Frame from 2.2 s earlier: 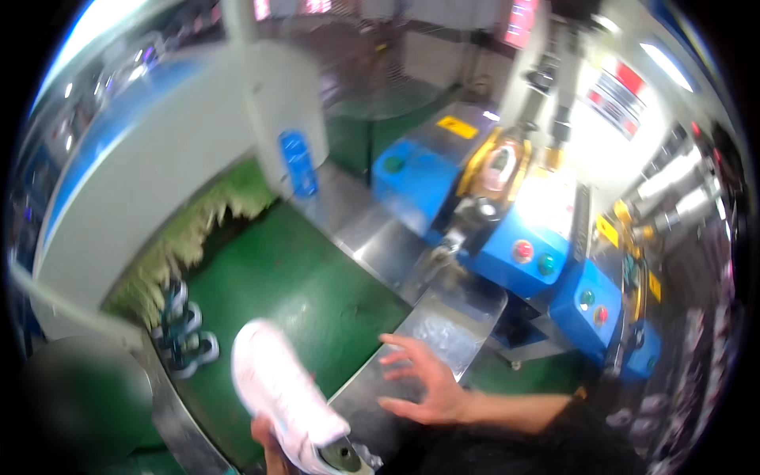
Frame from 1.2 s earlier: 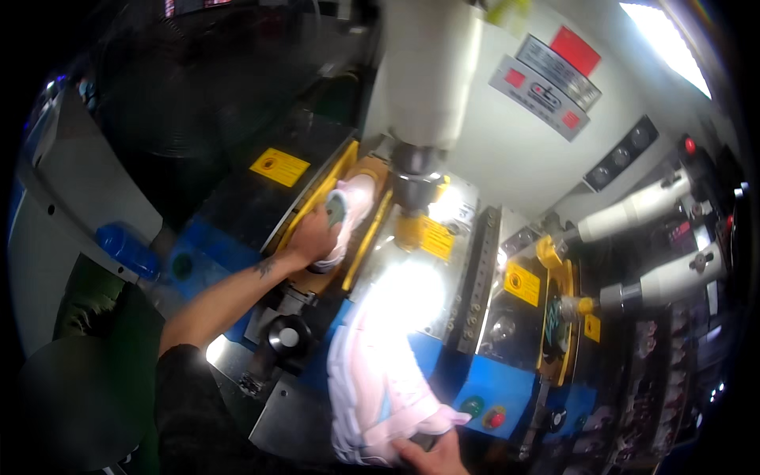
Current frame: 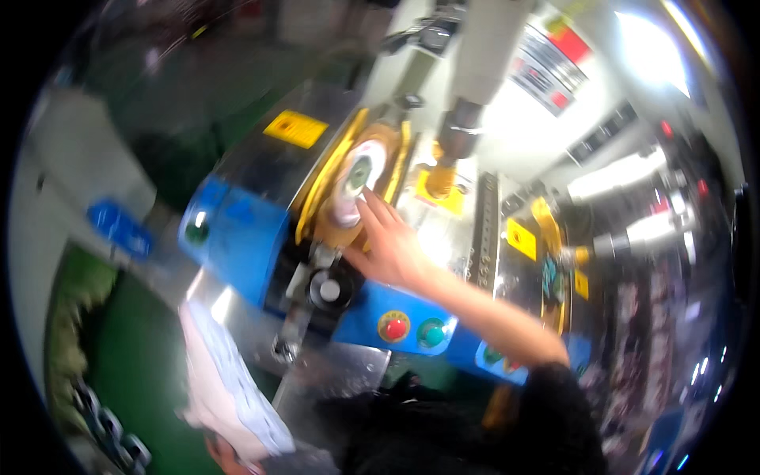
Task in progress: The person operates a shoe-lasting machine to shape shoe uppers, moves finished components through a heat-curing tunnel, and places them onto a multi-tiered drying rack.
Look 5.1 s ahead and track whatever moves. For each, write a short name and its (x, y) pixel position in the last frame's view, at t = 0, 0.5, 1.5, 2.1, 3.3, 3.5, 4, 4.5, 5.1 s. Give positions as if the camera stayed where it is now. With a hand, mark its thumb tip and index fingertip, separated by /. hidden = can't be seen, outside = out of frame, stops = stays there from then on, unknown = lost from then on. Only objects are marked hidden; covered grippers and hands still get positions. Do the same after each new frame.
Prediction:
pale pink sneaker: (232, 386) (362, 452) outside outside outside (521, 470) (509, 447) (492, 444) outside
pale pink sneaker: hidden hidden (557, 404) (557, 404) (557, 404) (557, 404) (556, 401) (561, 401) (564, 441)
left hand: (227, 439)/(214, 425) outside outside outside (495, 434)/(489, 449) (512, 428)/(504, 444) (496, 426)/(486, 432) (480, 418)/(467, 429) (484, 438)/(472, 450)
right hand: (357, 251)/(373, 208) (408, 448)/(395, 399) outside outside (554, 413)/(549, 407) (549, 414)/(546, 411) (544, 396)/(546, 404) (557, 396)/(551, 402) (536, 445)/(542, 447)

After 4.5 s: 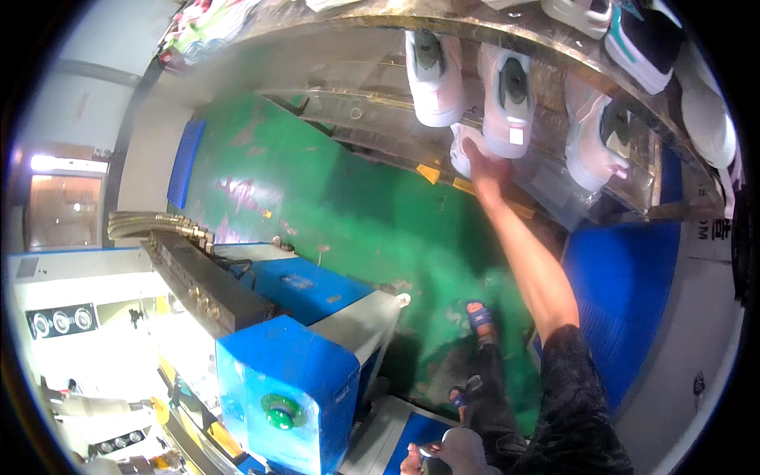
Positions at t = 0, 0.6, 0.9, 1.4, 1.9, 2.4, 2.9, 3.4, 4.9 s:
pale pink sneaker: (457, 455) outside outside outside outside outside outside outside outside
pale pink sneaker: (473, 151) outside hidden hidden hidden outside (621, 417) (647, 179) hidden
left hand: (410, 450)/(429, 452) outside outside outside outside outside outside (395, 465)/(419, 467) outside
right hand: (461, 147)/(480, 148) outside unknown

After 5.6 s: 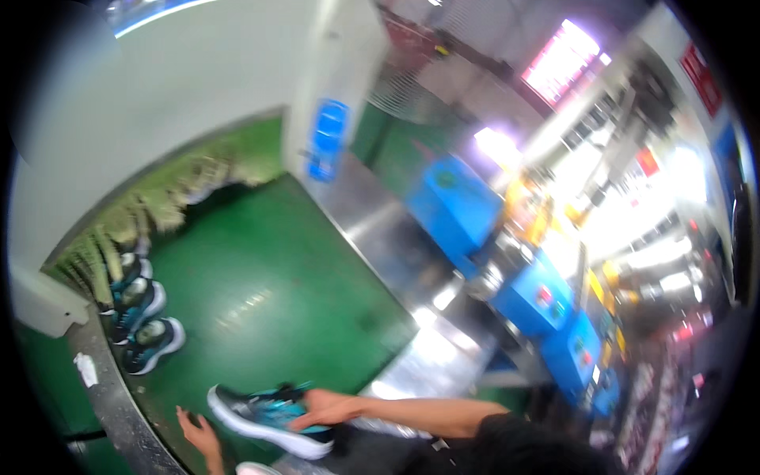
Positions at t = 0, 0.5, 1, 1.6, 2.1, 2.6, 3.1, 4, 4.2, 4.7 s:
pale pink sneaker: (208, 188) (208, 188) (208, 188) (208, 188) (208, 188) (208, 188) (208, 188) (208, 188) (208, 188) (349, 231)
black and teal sneaker: (607, 330) (607, 330) (607, 330) (624, 342) (511, 416) (521, 392) (521, 406) (466, 386) stops
black and teal sneaker: (271, 419) (537, 397) (614, 407) (611, 390) (602, 319) (618, 324) (628, 321) hidden hidden hidden
left hand: (196, 413)/(183, 403) (519, 414)/(507, 363) (610, 358)/(603, 336) (627, 345)/(615, 328) (519, 437)/(498, 434) (514, 394)/(503, 388) (513, 415)/(501, 407) (323, 345)/(302, 323) (308, 372)/(293, 349) (263, 345)/(251, 324)
right hand: (298, 422)/(303, 399) (529, 442)/(539, 392) (611, 432)/(609, 421) (619, 405)/(614, 401) (605, 316)/(612, 313) (618, 327)/(626, 322) (563, 368)/(570, 350) (402, 307)/(392, 267) (332, 183)/(315, 157) (394, 258)/(399, 218)

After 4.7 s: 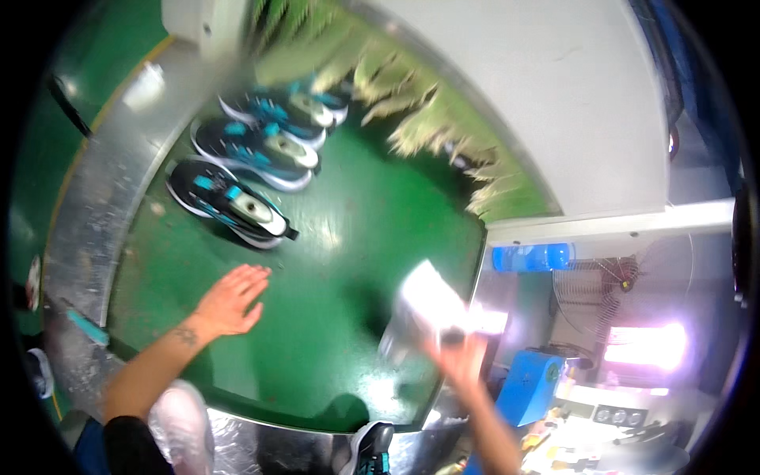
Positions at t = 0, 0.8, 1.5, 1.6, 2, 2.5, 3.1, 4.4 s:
pale pink sneaker: (526, 349) (526, 349) (520, 429) (501, 406) (392, 333) (391, 373) outside outside
pale pink sneaker: (430, 315) outside outside outside (553, 466) outside outside hidden
left hand: (265, 308)/(270, 282) outside (556, 451)/(553, 442) (562, 441)/(555, 428) (473, 453)/(475, 428) outside/(468, 463) outside unknown
right hand: (428, 344)/(456, 316) outside outside outside (541, 456)/(541, 463) (555, 467)/(553, 467) outside unknown

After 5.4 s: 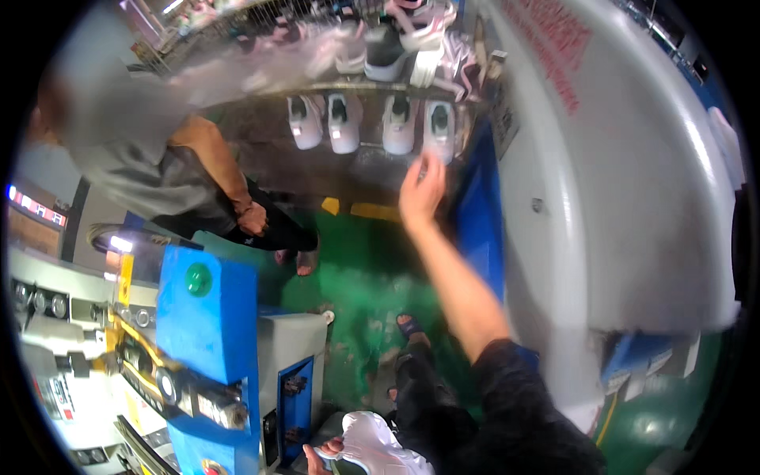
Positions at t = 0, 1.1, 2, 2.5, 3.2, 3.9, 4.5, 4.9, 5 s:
pale pink sneaker: (374, 449) (365, 474) (631, 457) (642, 361) hidden hidden hidden hidden hidden
pale pink sneaker: (438, 129) (412, 248) (680, 393) (697, 341) hidden hidden hidden hidden hidden
left hand: (305, 449)/(316, 436) (292, 466)/(323, 471) (611, 470)/outside (659, 325)/(651, 315) outside outside outside unknown
right hand: (418, 162)/(426, 149) (419, 256)/(423, 253) (662, 425)/(675, 399) (649, 430)/(661, 417) outside outside outside unknown

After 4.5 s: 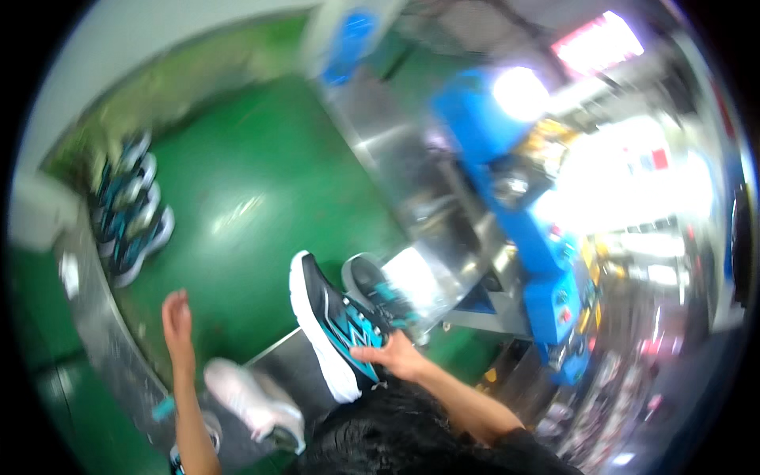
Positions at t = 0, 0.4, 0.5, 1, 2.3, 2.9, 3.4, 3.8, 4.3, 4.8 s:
pale pink sneaker: (255, 405) (255, 405) (255, 405) (255, 405) (255, 405) (255, 405) (255, 405) (255, 405) (269, 396) (389, 351)
black and teal sneaker: (382, 294) (382, 294) (382, 294) (382, 294) (382, 294) (382, 294) (382, 294) (406, 271) (382, 313) (471, 344)
black and teal sneaker: (580, 287) (580, 287) (580, 287) (580, 287) (487, 328) (479, 320) (402, 394) (369, 305) (357, 333) (357, 333)
black and teal sneaker: (338, 329) (524, 359) (544, 346) (582, 372) (577, 280) (599, 292) hidden hidden hidden hidden
left hand: (183, 309)/(178, 294) (511, 396)/(495, 310) (512, 369)/(526, 330) (587, 297)/(587, 270) (521, 350)/(506, 342) (512, 334)/(494, 325) (444, 409)/(412, 402) (400, 330)/(358, 327) (304, 405)/(266, 408) (378, 414)/(365, 409)
right hand: (352, 353)/(352, 328) (500, 409)/(517, 338) (538, 380)/(535, 341) (578, 404)/(578, 386) (577, 280)/(583, 282) (543, 271)/(555, 251) (475, 353)/(471, 348) (422, 303)/(426, 268) (396, 349)/(400, 313) (460, 394)/(423, 334)

